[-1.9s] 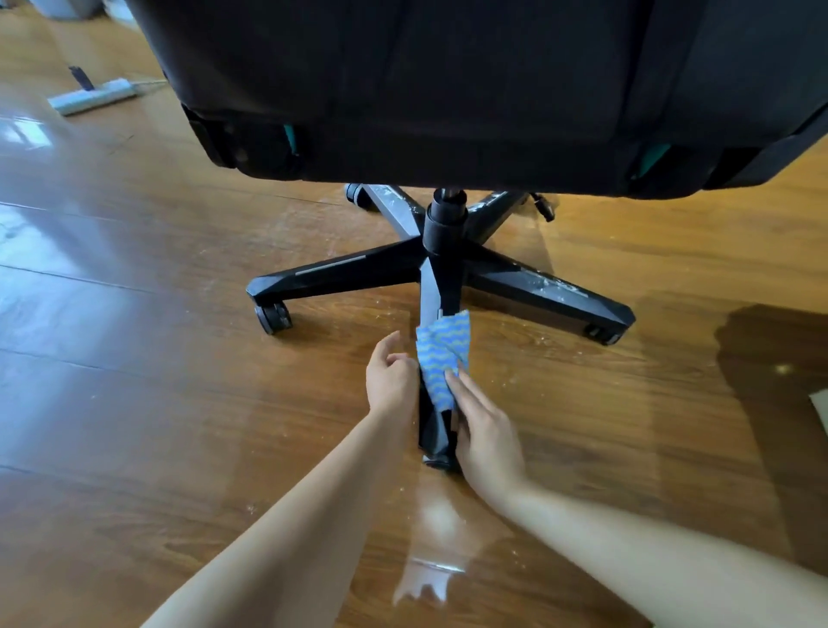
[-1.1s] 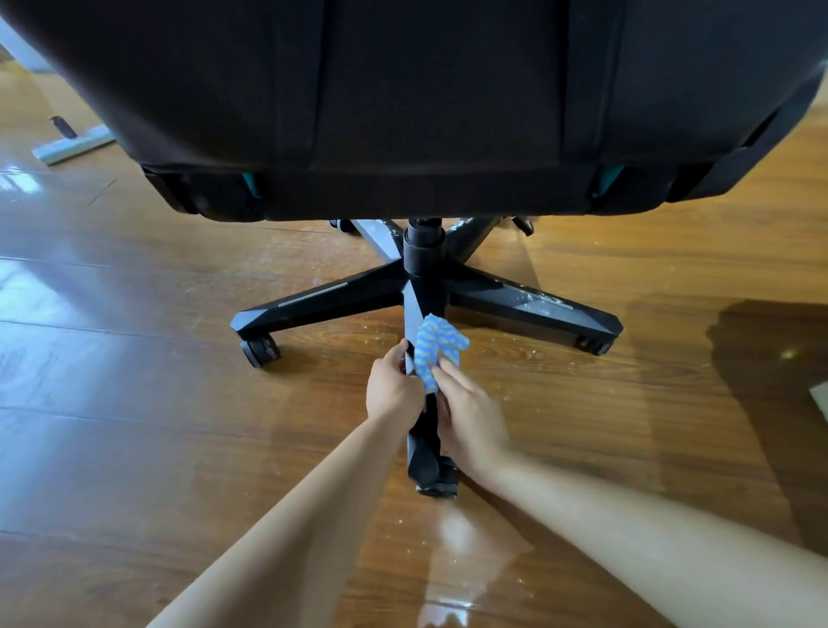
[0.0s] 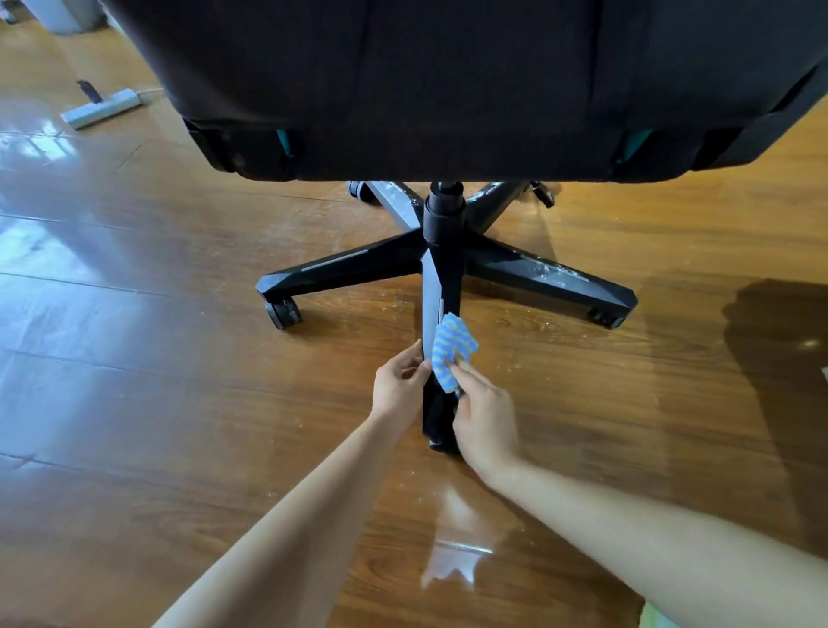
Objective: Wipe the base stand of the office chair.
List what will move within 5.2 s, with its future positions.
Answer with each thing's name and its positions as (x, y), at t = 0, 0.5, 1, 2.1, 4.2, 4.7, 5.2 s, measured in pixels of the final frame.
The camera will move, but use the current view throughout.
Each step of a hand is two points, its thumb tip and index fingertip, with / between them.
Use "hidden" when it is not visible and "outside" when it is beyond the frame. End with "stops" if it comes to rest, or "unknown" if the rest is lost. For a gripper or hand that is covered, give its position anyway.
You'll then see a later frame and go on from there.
blue and white striped cloth: (452, 347) (457, 313) (459, 348) (464, 274) hidden hidden (465, 221)
black office chair: (445, 207) (445, 207) (445, 207) (445, 208) (427, 192) (423, 197) (419, 201)
left hand: (428, 361)/(418, 340) (430, 355)/(420, 340) (419, 357)/(418, 339) (454, 368)/(412, 318) (468, 348)/(443, 374) unknown
right hand: (471, 397)/(449, 360) (475, 351)/(459, 321) (466, 385)/(456, 350) (471, 290)/(472, 262) unknown

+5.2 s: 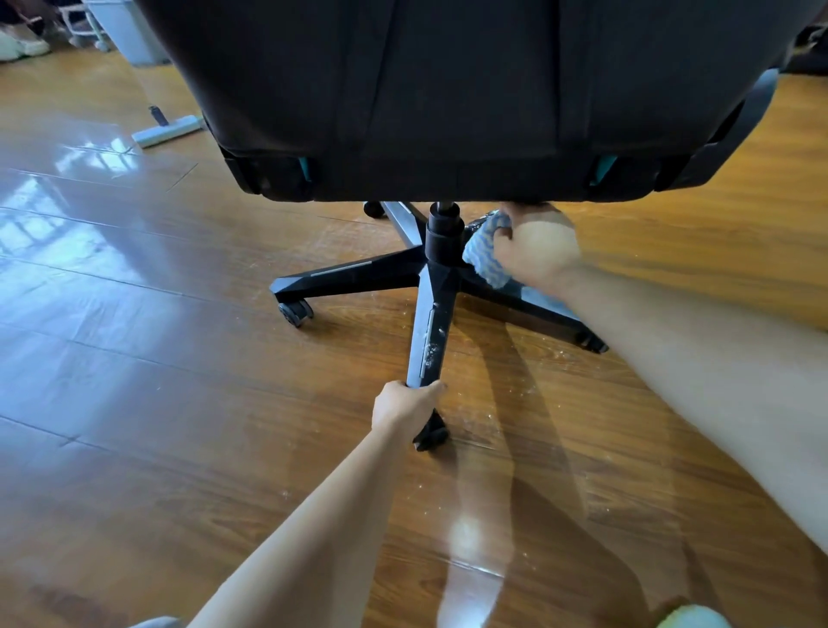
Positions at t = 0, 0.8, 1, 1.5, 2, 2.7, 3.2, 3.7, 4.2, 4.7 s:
blue and white striped cloth: (485, 250) (443, 313) (447, 276) (437, 328) (435, 343) (427, 366) (422, 394) (418, 399) (417, 355) (417, 296)
left hand: (443, 383)/(422, 397) (438, 383)/(413, 361) (438, 383)/(411, 359) (435, 385)/(428, 362) (404, 384)/(412, 368) (384, 380)/(403, 389) (380, 381)/(404, 391) (373, 387)/(399, 392) (374, 407)/(391, 394) (375, 384)/(390, 374)
right hand: (500, 228)/(500, 217) (446, 346)/(437, 323) (447, 297)/(440, 284) (447, 360)/(433, 337) (440, 381)/(424, 351) (440, 407)/(417, 379) (432, 444)/(408, 421) (439, 443)/(410, 419) (433, 393)/(397, 373) (425, 320)/(413, 319)

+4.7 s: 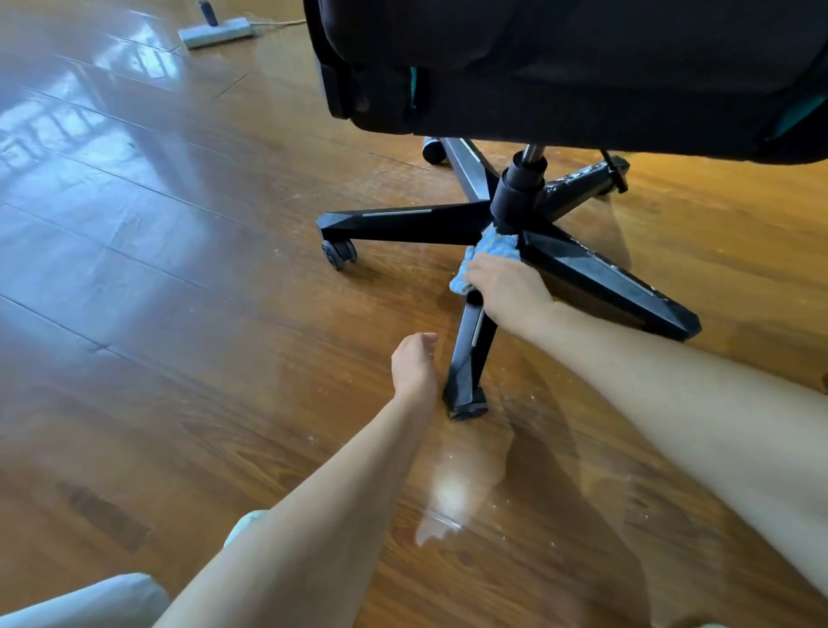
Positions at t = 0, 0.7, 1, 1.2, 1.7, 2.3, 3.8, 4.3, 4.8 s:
blue and white striped cloth: (485, 258) (476, 238) (467, 259) (478, 240) (475, 242) (475, 245) (455, 374) (473, 387) (518, 282)
left hand: (424, 346)/(441, 338) (433, 339)/(442, 338) (433, 330)/(442, 328) (440, 332)/(451, 329) (429, 328)/(440, 323) (432, 331)/(442, 329) (414, 324)/(426, 314) (439, 329)/(451, 320) (470, 314)/(471, 311)
right hand: (490, 286)/(475, 282) (471, 263)/(472, 264) (455, 285)/(457, 283) (464, 264)/(467, 264) (473, 266)/(472, 271) (470, 273)/(470, 275) (485, 388)/(458, 392) (465, 432)/(462, 396) (524, 301)/(520, 284)

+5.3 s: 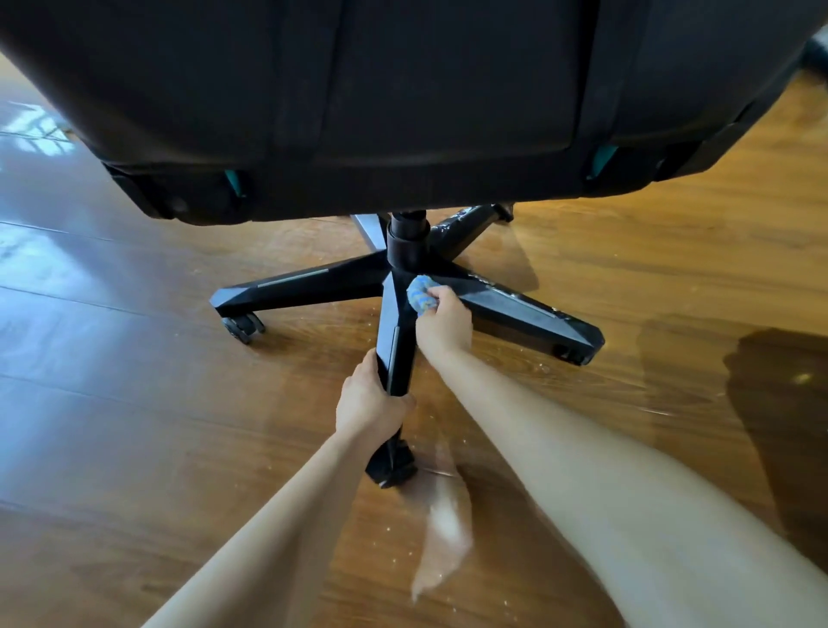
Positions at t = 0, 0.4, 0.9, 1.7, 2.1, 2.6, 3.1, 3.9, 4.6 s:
blue and white striped cloth: (422, 294) (433, 326) (455, 289) (455, 333) (505, 343) (531, 336) (557, 294) (527, 326) (511, 322)
black office chair: (408, 236) (408, 236) (408, 241) (408, 274) (474, 274) (510, 272) stops
left hand: (409, 401)/(392, 366) (406, 388)/(384, 359) (392, 397)/(376, 364) (346, 419)/(337, 382) (383, 398)/(383, 361) (465, 402)/(474, 372) (528, 404)/(495, 367) stops
right hand: (434, 311)/(430, 293) (455, 318)/(432, 312) (476, 303)/(465, 291) (462, 365)/(481, 324) (505, 376)/(535, 333) (537, 364)/(545, 356) (569, 324)/(571, 299) (540, 358)/(533, 310) (518, 353)/(502, 308)

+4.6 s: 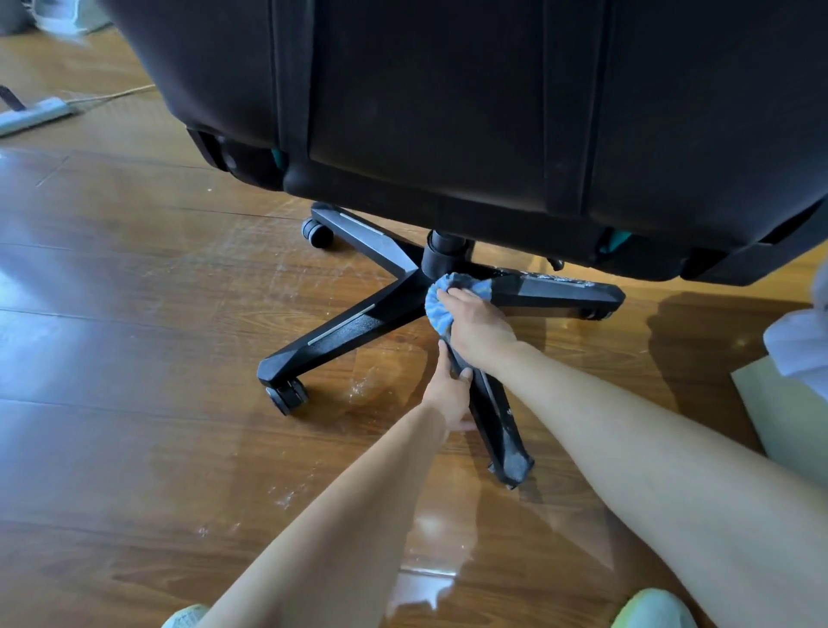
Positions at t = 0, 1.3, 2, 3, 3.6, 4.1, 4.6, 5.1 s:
blue and white striped cloth: (452, 298) (473, 329) (493, 381) (469, 395) (477, 415) (474, 395) (479, 403) (469, 321)
left hand: (470, 372)/(442, 338) (470, 374)/(442, 346) (468, 429)/(466, 388) (447, 440)/(447, 398) (449, 413)/(458, 414) (454, 388)/(457, 418) (444, 390)/(441, 425) (463, 413)/(432, 382)
right hand: (460, 325)/(443, 286) (505, 346)/(476, 320) (533, 410)/(493, 372) (507, 431)/(474, 380) (494, 447)/(485, 397) (485, 415)/(482, 383) (494, 425)/(476, 397) (480, 332)/(475, 310)

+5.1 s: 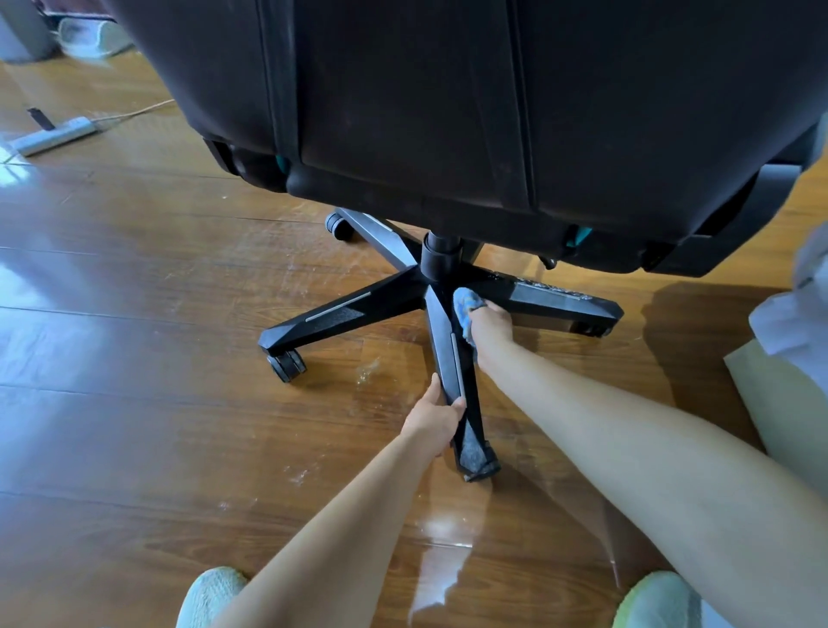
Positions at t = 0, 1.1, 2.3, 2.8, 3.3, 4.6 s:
blue and white striped cloth: (466, 309) (440, 315) hidden (437, 366) (460, 443) (487, 320)
left hand: (460, 394)/(432, 367) (432, 410)/(434, 397) (404, 409)/(417, 390) (404, 410)/(412, 388) (414, 409)/(423, 387) (465, 412)/(423, 352)
right hand: (476, 319)/(471, 300) (432, 351)/(418, 323) unknown

